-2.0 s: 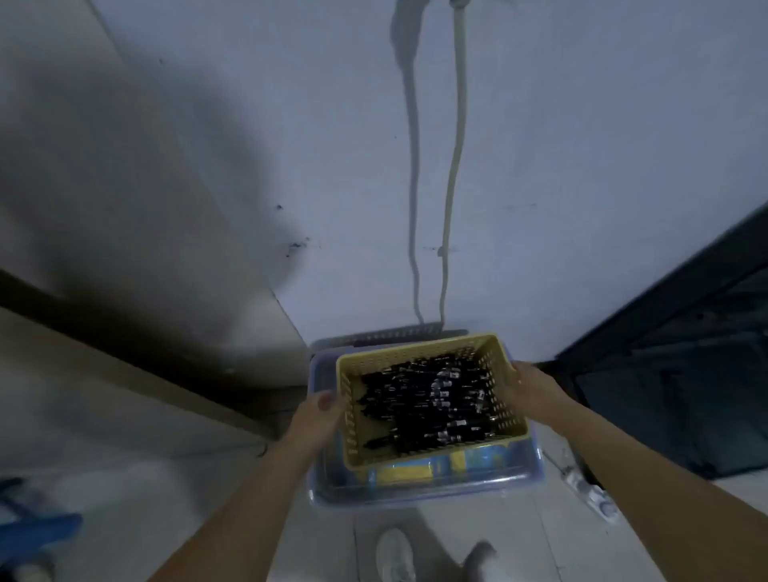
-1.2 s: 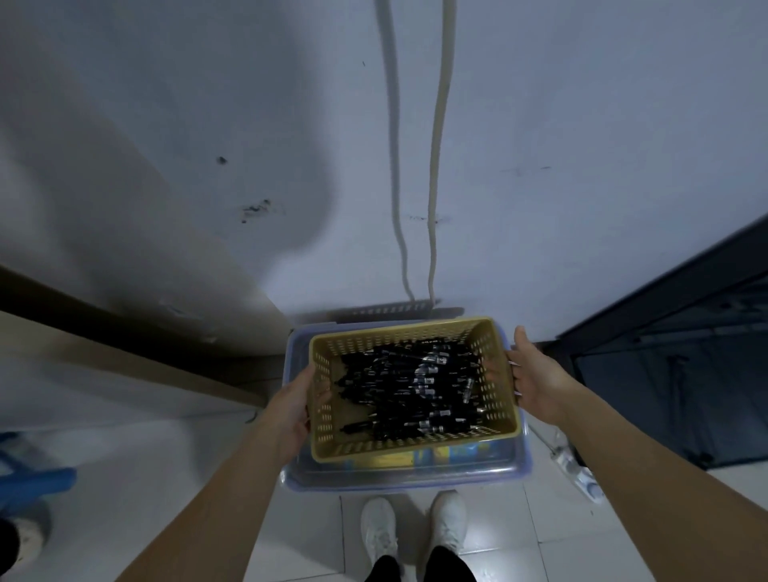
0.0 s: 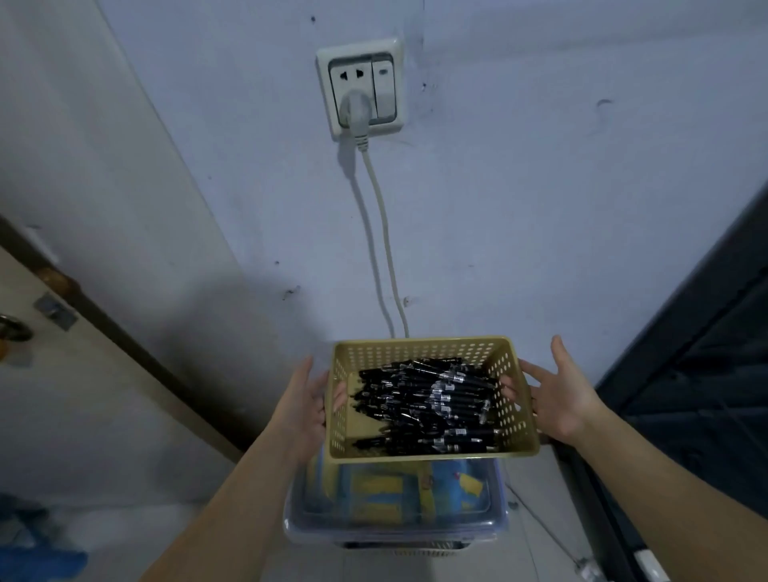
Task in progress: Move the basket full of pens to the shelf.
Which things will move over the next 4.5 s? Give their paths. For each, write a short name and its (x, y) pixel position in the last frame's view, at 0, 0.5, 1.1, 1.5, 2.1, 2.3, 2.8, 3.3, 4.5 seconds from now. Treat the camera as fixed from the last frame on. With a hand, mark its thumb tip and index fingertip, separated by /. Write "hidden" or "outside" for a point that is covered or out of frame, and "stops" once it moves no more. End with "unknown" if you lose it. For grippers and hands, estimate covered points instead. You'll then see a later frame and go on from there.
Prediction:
yellow plastic basket of pens: (430, 398) (455, 489) outside outside outside outside outside outside hidden
left hand: (317, 357)/(344, 373) (335, 402)/(365, 418) (500, 467)/(517, 496) (721, 573)/outside outside outside outside outside outside
right hand: (553, 333)/(505, 362) (642, 460)/(566, 463) outside outside unknown

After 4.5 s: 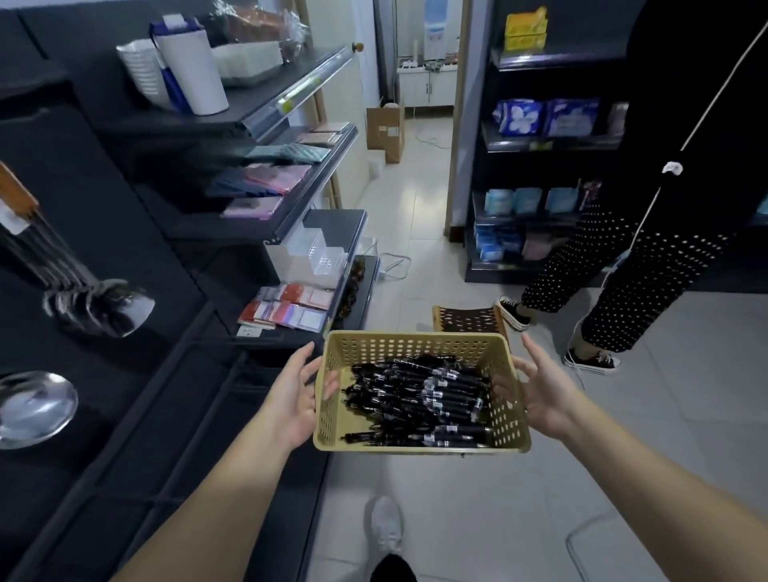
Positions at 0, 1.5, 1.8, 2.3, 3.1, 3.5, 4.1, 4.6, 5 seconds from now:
yellow plastic basket of pens: (420, 392) (403, 219) (401, 202) (399, 205) (396, 181) (392, 175) (395, 163) (388, 170) (374, 196)
left hand: (317, 345)/(334, 358) (347, 187)/(356, 202) (345, 176)/(354, 188) (346, 180)/(352, 195) (357, 158)/(361, 168) (356, 155)/(355, 166) (367, 151)/(362, 162) (365, 163)/(356, 169) (351, 188)/(341, 193)
right hand: (519, 337)/(492, 360) (453, 184)/(443, 200) (443, 164)/(435, 178) (436, 169)/(430, 183) (434, 155)/(427, 171) (425, 145)/(420, 163) (411, 136)/(410, 150) (399, 147)/(399, 153) (386, 174)/(385, 181)

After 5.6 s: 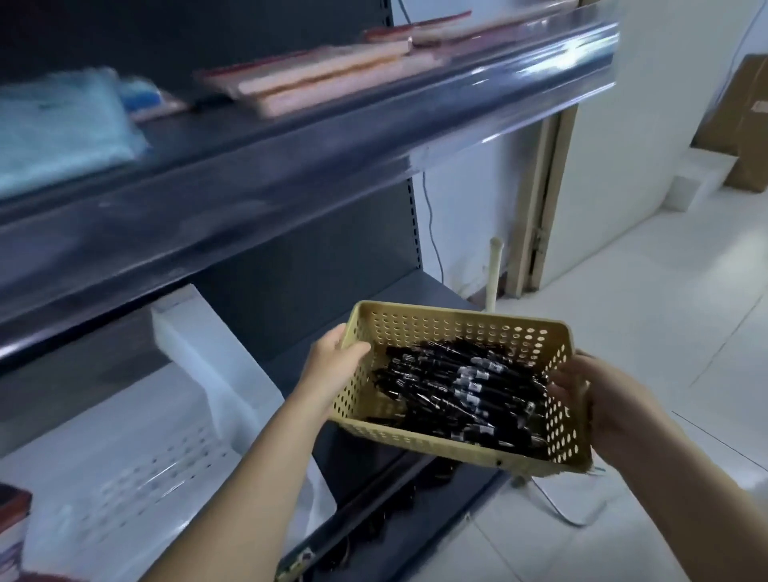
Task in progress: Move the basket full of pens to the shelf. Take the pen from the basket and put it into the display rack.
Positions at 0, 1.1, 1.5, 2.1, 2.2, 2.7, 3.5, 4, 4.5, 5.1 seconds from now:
yellow plastic basket of pens: (462, 386) (370, 408) (330, 390) stops
bunch of black pens: hidden hidden hidden hidden hidden (335, 372) (328, 345) (285, 367) (141, 519) outside
left hand: (365, 341)/(365, 330) (423, 484)/(419, 467) (319, 451)/(333, 444) (287, 435)/(296, 403) (269, 440)/(279, 408) (197, 441)/(205, 411) (192, 449)/(225, 425) (188, 459)/(196, 409) outside/(173, 557) outside
right hand: (559, 368)/(557, 359) (431, 449)/(446, 425) (360, 426)/(360, 416) (359, 369)/(368, 360) (335, 372)/(352, 364) (329, 391)/(358, 358) (312, 366)/(316, 347) (252, 351)/(250, 338) (57, 534)/(63, 497) outside

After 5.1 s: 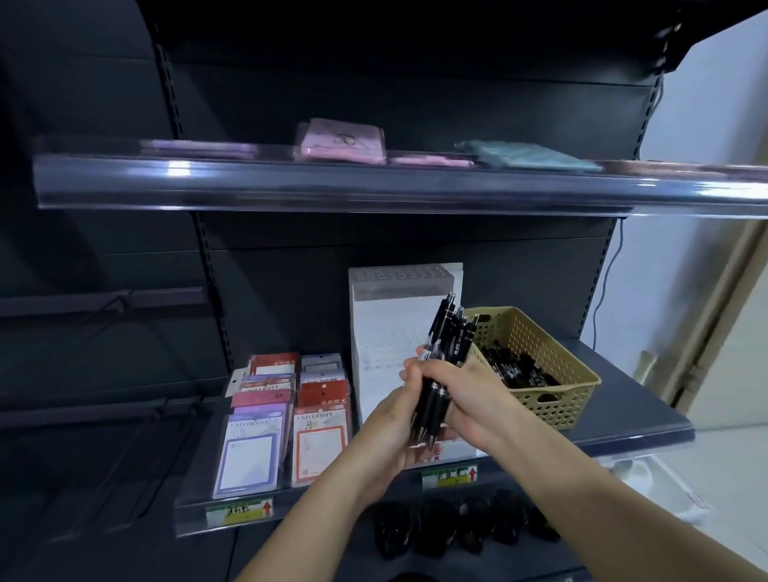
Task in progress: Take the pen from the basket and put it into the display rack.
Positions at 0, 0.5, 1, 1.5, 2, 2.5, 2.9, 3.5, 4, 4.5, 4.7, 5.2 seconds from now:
bunch of black pens: (439, 372) (385, 368) (323, 365) (321, 369) (323, 368) (302, 372) (297, 370) (304, 362) (315, 361) (305, 367) stops
black retractable pen: hidden hidden hidden (344, 353) (363, 348) (368, 285) (365, 295) (364, 317) stops
black retractable pen: hidden hidden hidden hidden hidden hidden hidden hidden (345, 358) (369, 330) (394, 287) (375, 304)
left hand: (425, 367)/(453, 387) (405, 387)/(396, 376) (344, 376)/(337, 365) (343, 382)/(347, 386) (347, 372)/(356, 381) (325, 379)/(329, 389) (321, 374)/(322, 389) (330, 367)/(336, 376) (344, 369)/(353, 378) (337, 374)/(344, 383) (333, 376)/(336, 384) (324, 370)/(332, 387)
right hand: (406, 362)/(410, 361) (360, 373)/(364, 383) (311, 344)/(308, 355) (336, 358)/(334, 354) (363, 349)/(367, 349) (370, 274)/(371, 281) (368, 283)/(369, 292) (368, 306)/(371, 306) (334, 359)/(349, 362) (380, 318)/(376, 318) (403, 281)/(400, 285) (383, 294)/(381, 299)

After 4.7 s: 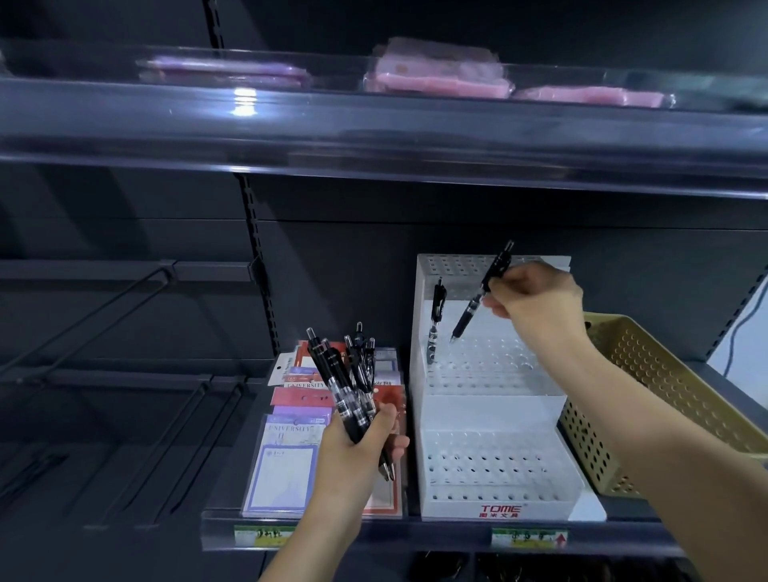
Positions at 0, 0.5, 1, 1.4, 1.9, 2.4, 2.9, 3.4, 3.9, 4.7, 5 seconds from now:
bunch of black pens: (353, 390) (350, 389) (357, 380) (371, 381) (395, 387) (376, 384) (370, 386) (373, 386) (393, 384) (382, 380) (378, 381)
black retractable pen: (482, 290) (452, 307) (449, 320) stops
black retractable pen: hidden hidden hidden (399, 378) (434, 386) (492, 292) (463, 322) stops
black retractable pen: hidden hidden hidden hidden hidden hidden hidden (401, 378) (426, 379) (511, 296) (488, 295)
left hand: (390, 404)/(394, 414) (380, 395)/(388, 418) (385, 389)/(391, 406) (401, 394)/(408, 407) (425, 405)/(427, 414) (403, 402)/(405, 424) (394, 402)/(399, 425) (398, 405)/(399, 423) (419, 404)/(424, 419) (409, 401)/(410, 414) (404, 399)/(406, 417)
right hand: (496, 282)/(491, 288) (462, 295)/(459, 301) (457, 309)/(456, 311) (404, 364)/(404, 364) (437, 375)/(438, 383) (503, 282)/(501, 287) (467, 307)/(471, 316) (464, 327)/(465, 324) (406, 383)/(429, 387) (519, 284)/(514, 292) (498, 281)/(496, 297)

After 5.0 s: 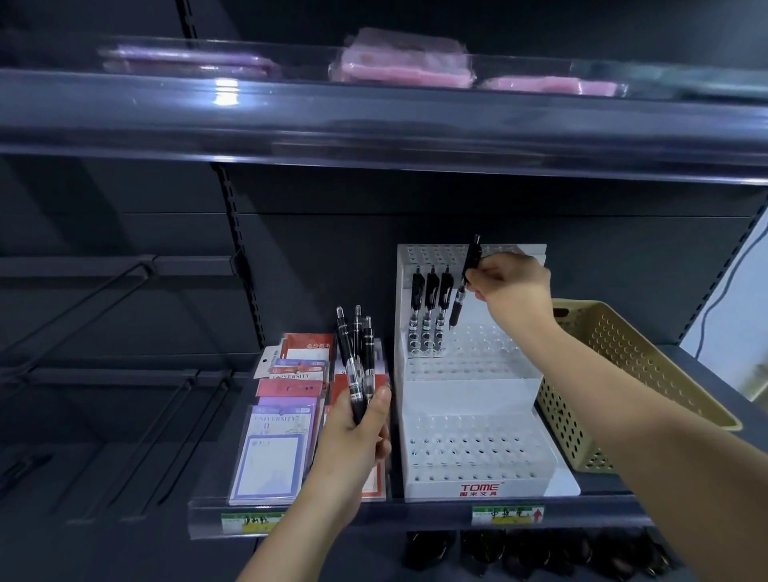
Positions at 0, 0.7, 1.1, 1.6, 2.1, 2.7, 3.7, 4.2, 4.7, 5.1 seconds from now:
bunch of black pens: (358, 367) (361, 369) (377, 367) (374, 368) (370, 367) (365, 368) (372, 368) (367, 379) (356, 374) (362, 372)
black retractable pen: (464, 282) (456, 309) stops
black retractable pen: hidden (381, 360) (401, 367) (422, 376) (500, 278) (468, 309) stops
black retractable pen: hidden hidden hidden (387, 351) (382, 356) (379, 357) (421, 363) (513, 290) (488, 289) (482, 309)
left hand: (383, 384)/(385, 401) (381, 385)/(398, 392) (398, 386)/(406, 396) (403, 388)/(415, 395) (391, 381)/(400, 382) (384, 380)/(391, 397) (405, 391)/(410, 438) (388, 401)/(414, 408) (379, 395)/(402, 411) (389, 388)/(386, 401)
right hand: (474, 269)/(473, 284) (466, 295)/(470, 291) (415, 361)/(413, 352) (433, 361)/(433, 366) (520, 266)/(512, 275) (477, 291)/(474, 301) (425, 357)/(423, 364) (529, 278)/(525, 279) (492, 273)/(493, 280) (489, 289)/(489, 300)

